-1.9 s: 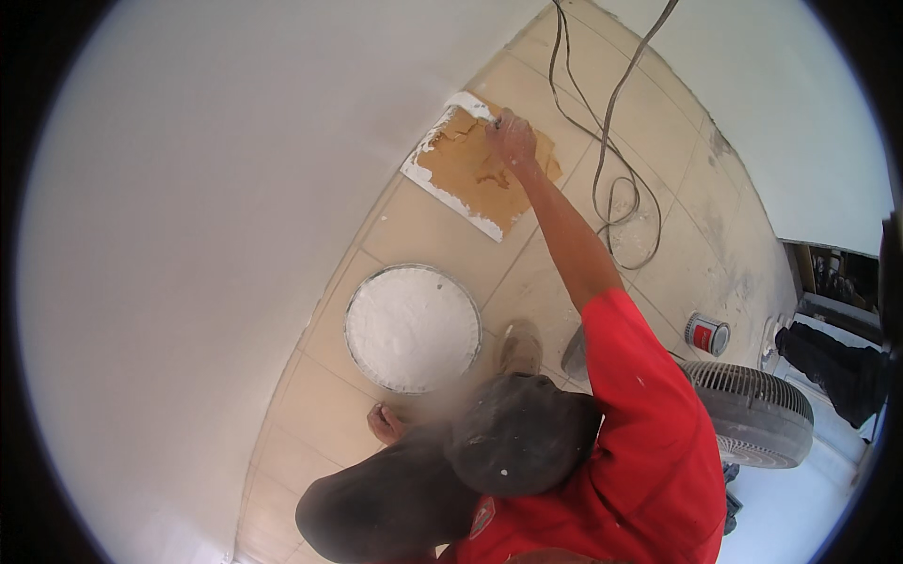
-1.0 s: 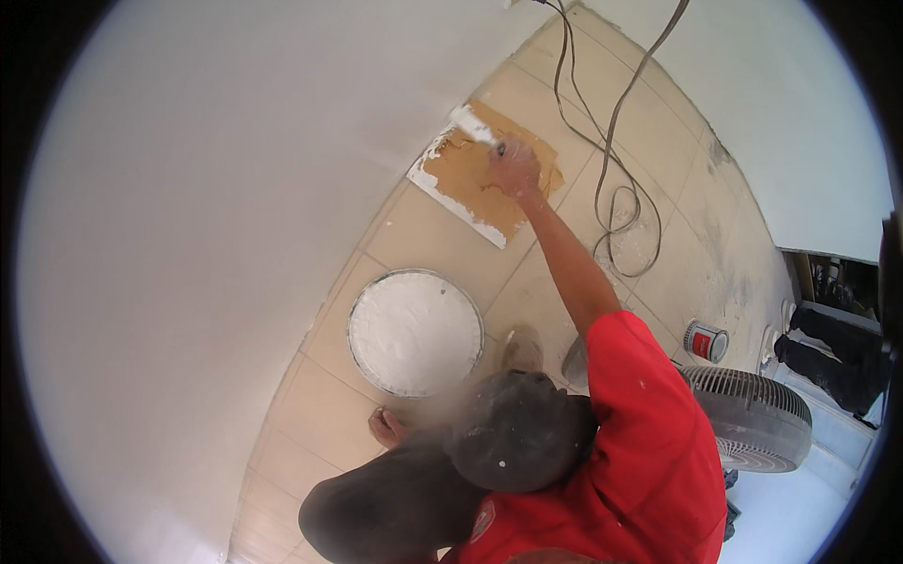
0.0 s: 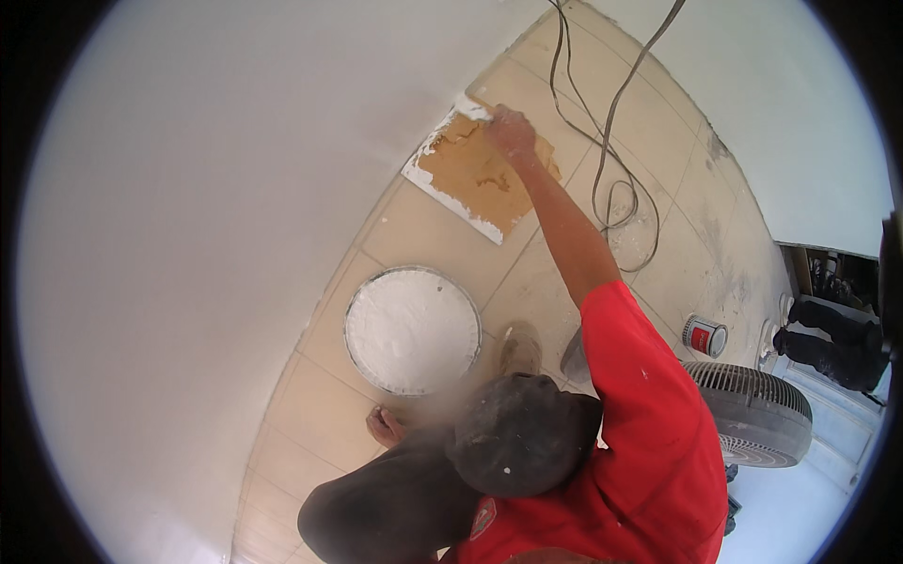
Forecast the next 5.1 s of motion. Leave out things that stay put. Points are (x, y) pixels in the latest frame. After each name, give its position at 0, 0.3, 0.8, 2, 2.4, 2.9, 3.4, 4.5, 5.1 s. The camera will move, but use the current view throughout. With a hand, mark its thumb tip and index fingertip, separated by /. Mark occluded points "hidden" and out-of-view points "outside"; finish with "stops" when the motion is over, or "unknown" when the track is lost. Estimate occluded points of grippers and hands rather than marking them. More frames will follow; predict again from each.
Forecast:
white-coated paintbrush: (483, 113) (489, 114) (481, 123) (449, 152) (462, 151) (464, 142) (432, 176) (399, 211) (443, 205)
right hand: (487, 121)/(497, 118) (490, 126)/(498, 125) (481, 136)/(490, 135) (458, 168)/(463, 167) (474, 160)/(480, 158) (470, 155)/(478, 153) (446, 177)/(453, 175) (415, 222)/(421, 214) (457, 225)/(469, 216)

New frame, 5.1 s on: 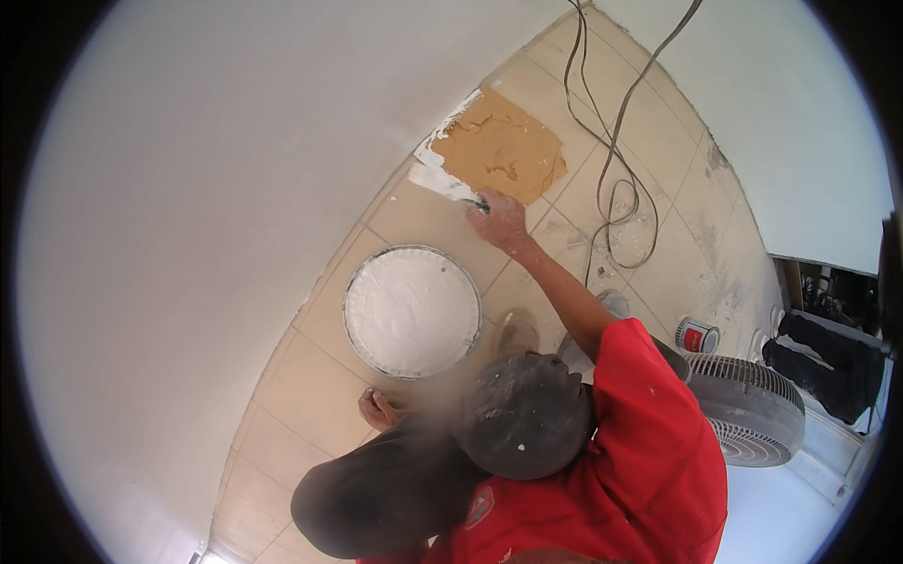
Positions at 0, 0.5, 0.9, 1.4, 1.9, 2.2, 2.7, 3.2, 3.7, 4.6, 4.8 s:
white-coated paintbrush: (454, 189) (510, 171) (518, 172) (527, 167) (452, 263) (463, 279) (471, 279) stops
paint-edged cardboard sheet: (491, 155) (491, 155) (493, 158) (503, 156) (500, 157) (500, 157) (501, 153) (510, 148) (529, 135) (527, 115) (543, 107)
right hand: (467, 209)/(478, 201) (520, 184)/(528, 173) (525, 188)/(531, 180) (531, 185)/(539, 180) (466, 270)/(468, 251) (476, 268)/(480, 253) (551, 178)/(557, 191) (557, 171)/(563, 176) (571, 158)/(571, 161) (571, 143)/(572, 145) (586, 139)/(590, 142)

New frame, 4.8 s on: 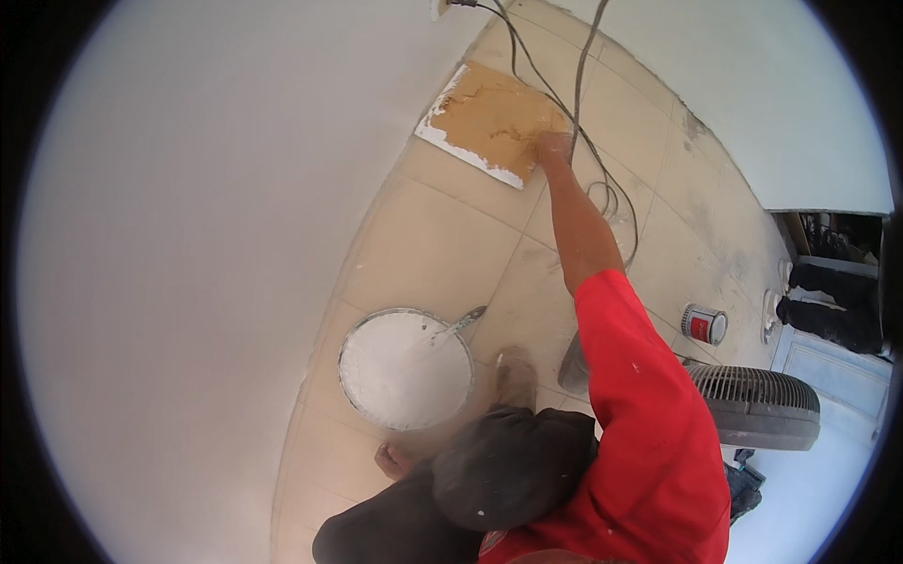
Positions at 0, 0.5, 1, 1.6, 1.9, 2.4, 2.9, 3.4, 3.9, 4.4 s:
open bucket of white paint: (405, 369) (405, 369) (405, 369) (405, 369) (405, 369) (405, 369) (405, 369) (408, 373) (448, 290) (481, 290)
bunch of gray power cords: (580, 130) (579, 142) (586, 154) (580, 159) (571, 155) (571, 155) (644, 192) stops
left hand: (390, 447)/(385, 443) (385, 454)/(382, 452) (386, 454)/(382, 450) (386, 449)/(382, 446) (387, 450)/(382, 446) (378, 450)/(380, 444) (350, 433)/(354, 421) (342, 409)/(354, 398) (369, 322)/(381, 316) (351, 411)/(350, 407)
right hand: (547, 138)/(552, 139) (556, 136)/(565, 138) (571, 144)/(576, 135) (551, 148)/(569, 145) (547, 144)/(564, 144) (539, 153)/(557, 138) (498, 285)/(500, 289) (473, 327)/(468, 329) (518, 257)/(517, 257) (482, 344)/(486, 348)

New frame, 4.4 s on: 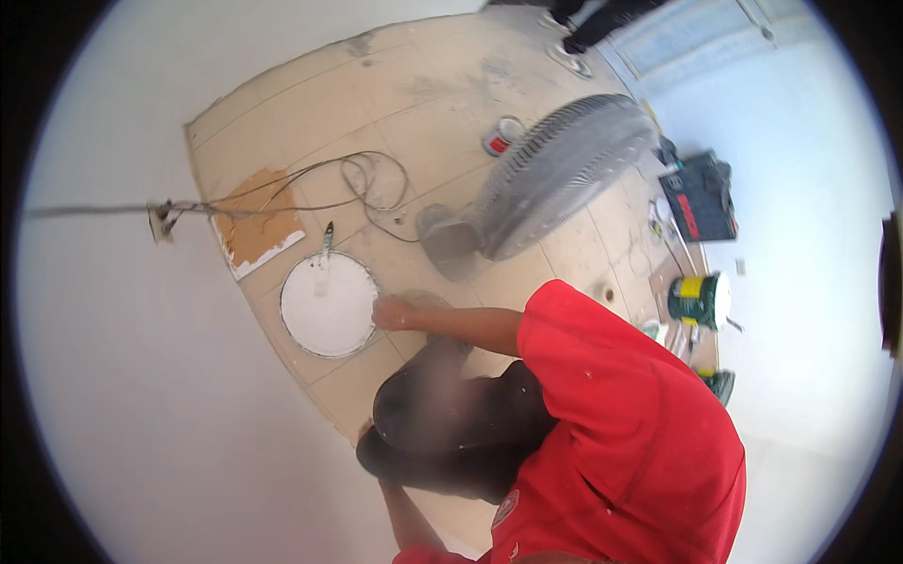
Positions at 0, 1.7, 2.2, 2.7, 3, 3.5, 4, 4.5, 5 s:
left hand: (369, 428)/(369, 427) (546, 441)/(545, 450) (622, 254)/(610, 269) (713, 132)/(706, 127) (660, 31)/(652, 30) (611, 2)/(599, 9) outside outside (369, 67)/(385, 75)
right hand: (369, 322)/(375, 320) (749, 306)/(747, 310) (756, 232)/(751, 241) (749, 116)/(748, 121) (709, 33)/(708, 39) outside outside outside (294, 95)/(292, 97)

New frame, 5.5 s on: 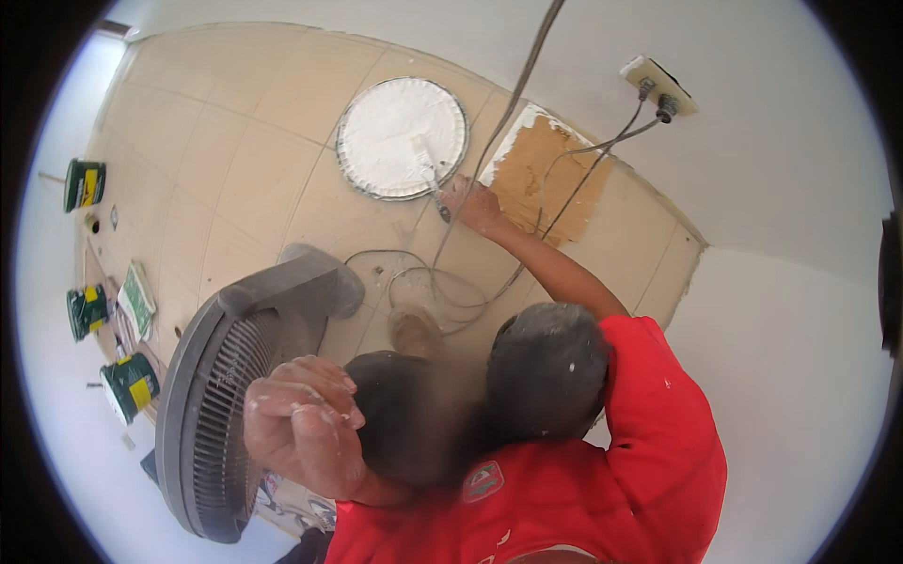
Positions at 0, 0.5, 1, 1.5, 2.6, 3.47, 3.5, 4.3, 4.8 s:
white-coated paintbrush: (430, 179) (435, 170) (453, 137) (458, 146) (614, 256) (603, 220) (604, 216) (541, 157) (566, 163)
bunch of gray power cords: (468, 296) (468, 296) (468, 296) (468, 296) (468, 296) (511, 280) (511, 276) (439, 255) (437, 250)
left hand: (303, 387)/(316, 397) (269, 411)/(288, 430) (281, 408)/(300, 427) (341, 454)/(359, 464) (372, 302)/(382, 336) (522, 269)/(505, 257) (522, 269)/(506, 258) (451, 251)/(446, 257) (449, 247)/(445, 253)
right hand: (439, 197)/(458, 191) (447, 188)/(454, 182) (464, 139)/(463, 134) (478, 157)/(488, 154) (607, 288)/(598, 286) (598, 243)/(588, 245) (598, 242)/(589, 245) (528, 174)/(525, 180) (546, 172)/(541, 175)

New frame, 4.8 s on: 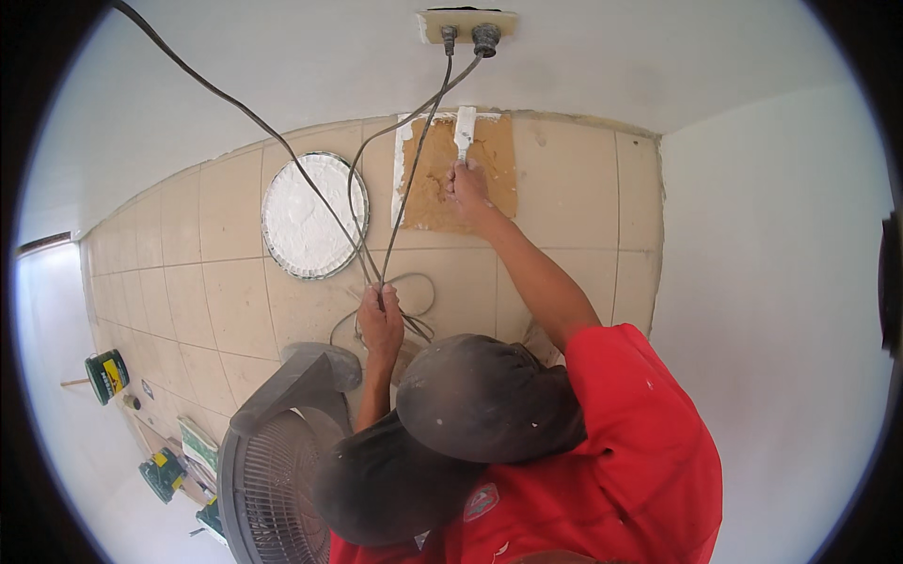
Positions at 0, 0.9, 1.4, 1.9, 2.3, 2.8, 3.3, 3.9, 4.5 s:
white-coated paintbrush: (464, 141) (432, 137) (489, 141) (448, 135) (492, 142) (461, 133) (444, 134) (501, 135) (463, 139)
right hand: (454, 160)/(451, 166) (425, 151)/(424, 159) (478, 159)/(475, 166) (450, 155)/(445, 164) (483, 160)/(481, 166) (453, 148)/(454, 155) (441, 150)/(441, 158) (486, 155)/(480, 163) (457, 155)/(451, 163)

